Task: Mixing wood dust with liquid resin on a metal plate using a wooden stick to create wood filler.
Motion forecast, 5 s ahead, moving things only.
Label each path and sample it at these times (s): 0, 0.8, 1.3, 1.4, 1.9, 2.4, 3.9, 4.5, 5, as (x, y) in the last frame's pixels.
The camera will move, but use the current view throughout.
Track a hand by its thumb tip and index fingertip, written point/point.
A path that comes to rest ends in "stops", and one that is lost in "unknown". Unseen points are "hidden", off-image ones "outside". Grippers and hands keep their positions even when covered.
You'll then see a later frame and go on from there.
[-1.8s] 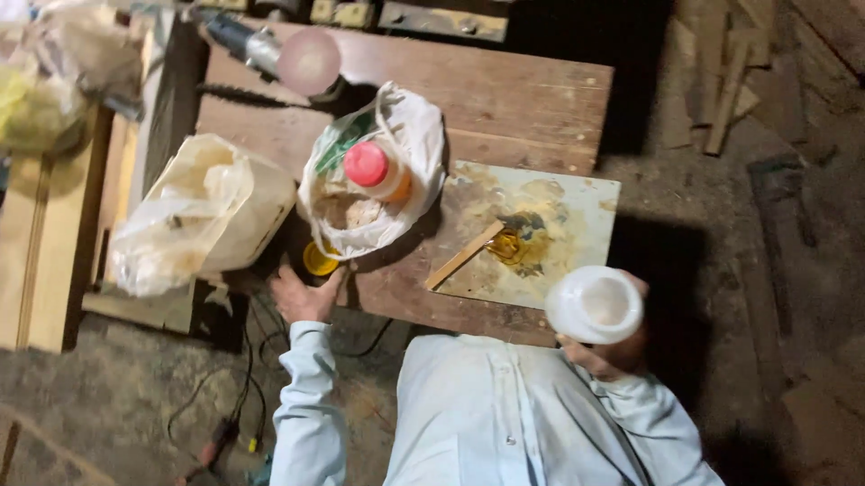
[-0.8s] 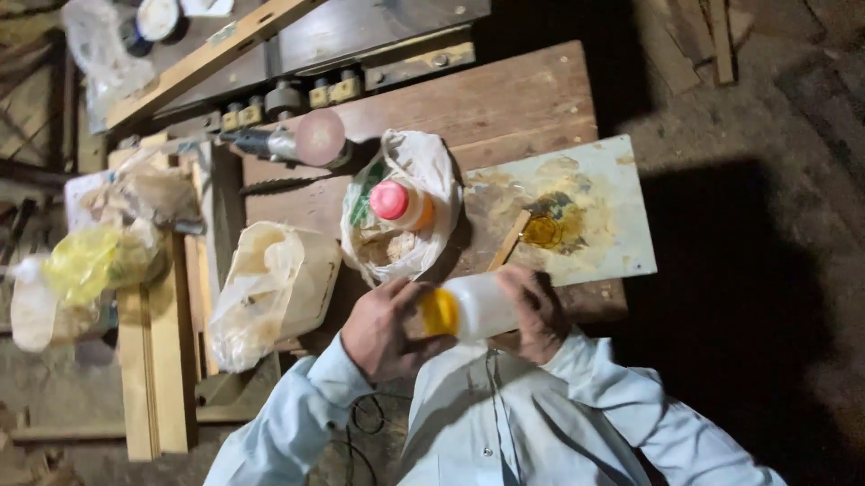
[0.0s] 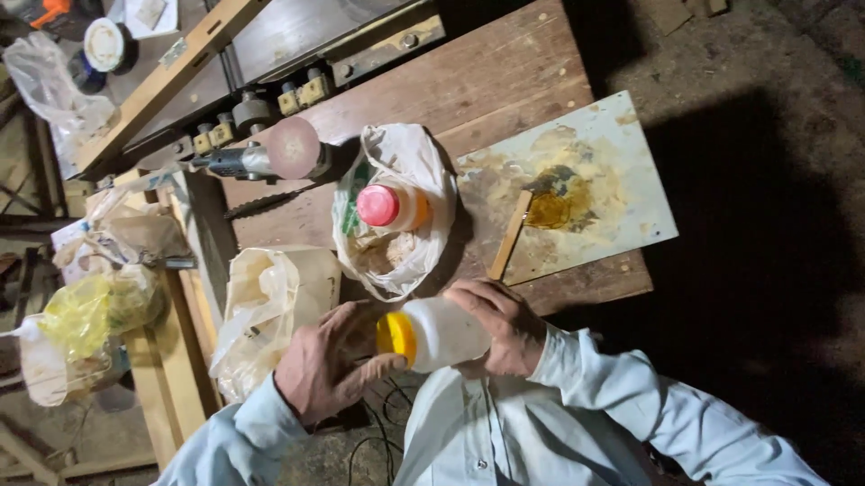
translucent white plastic jar: (445, 332) (437, 349) (440, 358) (437, 354) (434, 355) (394, 311) hidden (378, 254) (378, 254)
yellow screw lid: (395, 339) (392, 370) (395, 376) (393, 372) (391, 370) (360, 324) (353, 257) stops
plastic jar of amber resin: (404, 208) (404, 208) (404, 208) (404, 208) (404, 208) (404, 208) (496, 232) (617, 136) (663, 185)
red screw lid: (377, 205) (377, 205) (377, 205) (377, 205) (377, 205) (377, 205) (455, 244) (412, 124) (420, 144)
left hand: (402, 375)/(385, 305) (393, 391)/(382, 348) (401, 382)/(406, 361) (397, 391)/(396, 349) (407, 408)/(391, 337) (365, 349)/(371, 299) (472, 274)/(447, 218) (461, 234)/(453, 245) (454, 172)/(429, 133)
right hand: (448, 367)/(445, 293) (455, 373)/(439, 307) (445, 347)/(434, 314) (443, 352)/(436, 311) (443, 380)/(435, 316) (427, 337)/(419, 252) (497, 271)/(483, 193) (605, 184)/(627, 102) (655, 225)/(681, 148)

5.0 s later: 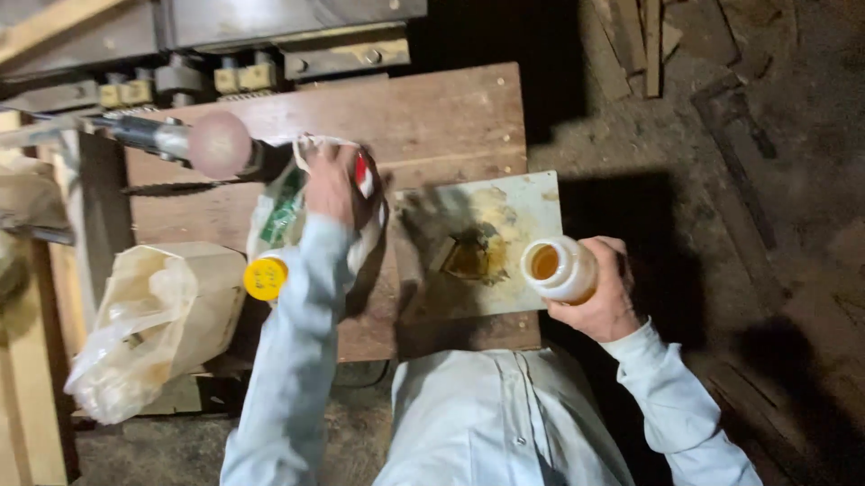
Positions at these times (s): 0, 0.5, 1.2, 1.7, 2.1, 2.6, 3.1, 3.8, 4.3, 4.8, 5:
plastic jar of amber resin: (562, 270) (539, 273) (554, 280) (558, 276) (559, 274) (558, 274) (560, 285) (556, 276) (517, 272) (513, 263) (514, 262)
flat wooden mixing stick: (439, 259) (446, 261) (466, 272) (472, 264) (477, 248) (479, 218) (551, 196) (490, 245) (459, 284) (445, 292) (449, 290)
left hand: (389, 202)/(371, 159) (435, 300)/(425, 296) (451, 296)/(449, 297) (458, 287)/(455, 282) (466, 270)/(462, 267) (462, 241)/(460, 238) (526, 209)/(529, 202) (465, 266)/(463, 273) (449, 315)/(450, 314) (444, 324)/(442, 322) (447, 320)/(446, 320)
right hand: (550, 299)/(582, 242) (536, 302)/(551, 249) (543, 311)/(565, 250) (546, 309)/(570, 248) (547, 308)/(571, 246) (546, 308)/(570, 245) (547, 315)/(575, 254) (546, 304)/(570, 248) (519, 305)/(526, 247) (525, 291)/(511, 239) (526, 290)/(512, 238)

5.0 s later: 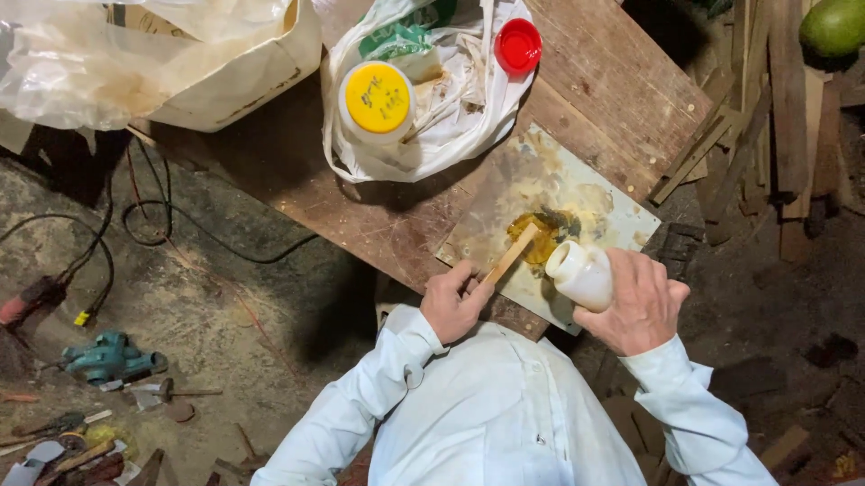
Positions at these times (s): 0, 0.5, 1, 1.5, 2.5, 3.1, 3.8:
plastic jar of amber resin: (582, 275) (585, 274) (585, 268) (578, 270) (624, 289) (663, 343) (636, 438)
flat wooden mixing stick: (508, 257) (512, 259) (511, 256) (525, 253) (533, 255) (551, 241) hidden
left hand: (488, 283)/(484, 282) (494, 286)/(487, 288) (495, 283)/(487, 284) (510, 278)/(509, 265) (511, 284)/(502, 266) (488, 251)/(483, 235) (628, 226)/(621, 217)
right hand: (575, 306)/(608, 256) (582, 306)/(612, 253) (578, 305)/(611, 248) (562, 307)/(604, 251) (586, 316)/(667, 269) (612, 357)/(716, 336) (603, 436)/(667, 451)

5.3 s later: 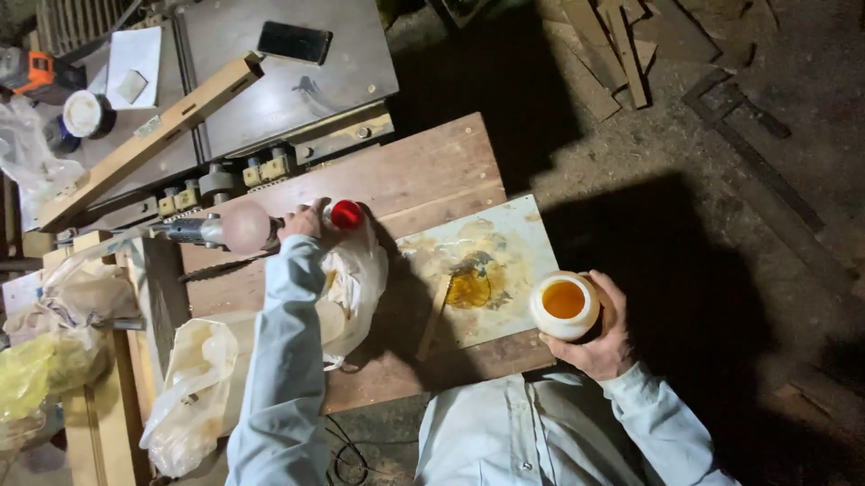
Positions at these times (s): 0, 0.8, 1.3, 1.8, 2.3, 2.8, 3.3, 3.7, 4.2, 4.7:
plastic jar of amber resin: (566, 306) (541, 304) (531, 296) (516, 294) (529, 310) (502, 316) (378, 302) (334, 280) stops
red screw lid: (346, 215) (421, 253) (508, 298) (482, 296) (512, 325) (474, 332) (324, 334) (306, 281) stops
clear plastic bag of wood dust: (189, 398) (189, 398) (189, 398) (189, 398) (189, 398) (189, 398) (189, 398) (189, 398) (198, 400) (142, 415)
left hand: (329, 235)/(334, 197) (493, 298)/(504, 274) (528, 329)/(513, 275) (493, 279)/(473, 308) (528, 349)/(508, 306) (483, 352)/(468, 308) (349, 349)/(336, 310) (103, 429)/(34, 380) (219, 439)/(207, 431) (215, 448)/(205, 446)
right hand: (539, 336)/(593, 274) (526, 339)/(560, 272) (537, 324)/(539, 263) (527, 315)/(521, 274) (531, 339)/(521, 274) (502, 344)/(491, 279) (382, 327)/(346, 267) (334, 306)/(316, 249) (256, 382)/(232, 382) (128, 387)/(105, 395)

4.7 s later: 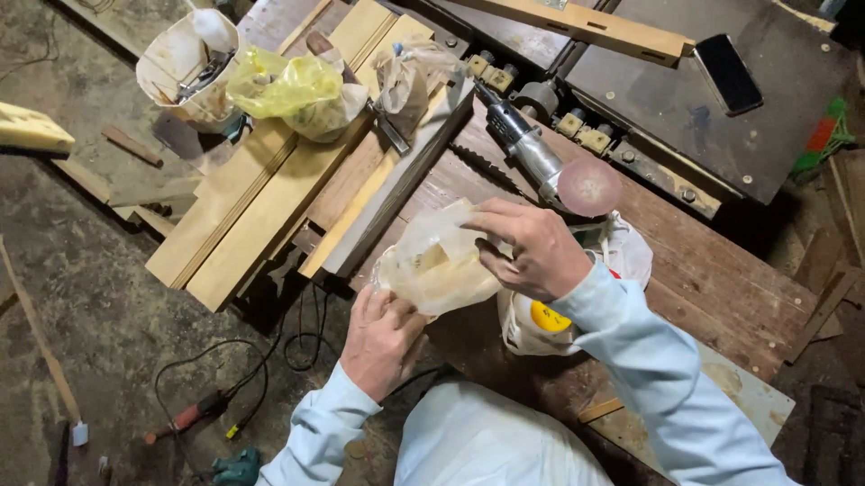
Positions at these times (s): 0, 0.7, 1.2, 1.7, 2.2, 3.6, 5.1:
clear plastic bag of wood dust: (435, 259) (703, 284) (860, 433) (824, 485) (807, 481) outside (843, 484)
left hand: (426, 331)/(421, 321) (542, 307)/(545, 297) (664, 410)/(666, 390) outside (751, 464)/(796, 482) outside outside
right hand: (480, 241)/(462, 228) (818, 313)/(847, 255) outside (814, 455)/(837, 406) (782, 442)/(764, 422) (753, 441)/(759, 458) (753, 409)/(725, 413)

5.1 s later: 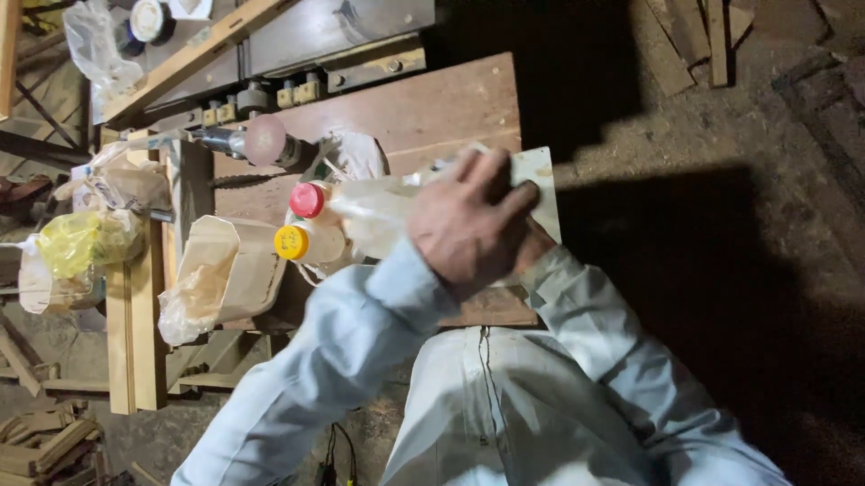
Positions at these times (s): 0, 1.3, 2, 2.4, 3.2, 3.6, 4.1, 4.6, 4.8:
flat wooden mixing stick: (414, 278) (414, 278) (414, 278) (414, 278) (432, 247) (440, 264) (453, 261) (457, 258) (468, 269)
clear plastic bag of wood dust: (392, 213) (45, 302) (212, 244) (198, 252) stops
left hand: (520, 206)/(520, 191) (194, 319)/(123, 298) (264, 277)/(261, 272) (220, 291)/(225, 270) (422, 289)/(419, 263) (434, 294)/(433, 274) (432, 288)/(434, 279) stops
right hand: (482, 190)/(470, 209) (111, 342)/(116, 331) (373, 222)/(368, 208) (534, 237)/(535, 220) (536, 236)/(572, 222) (552, 242)/(575, 230) (558, 246)/(571, 226) (558, 248)/(568, 226) (551, 248)/(573, 227)

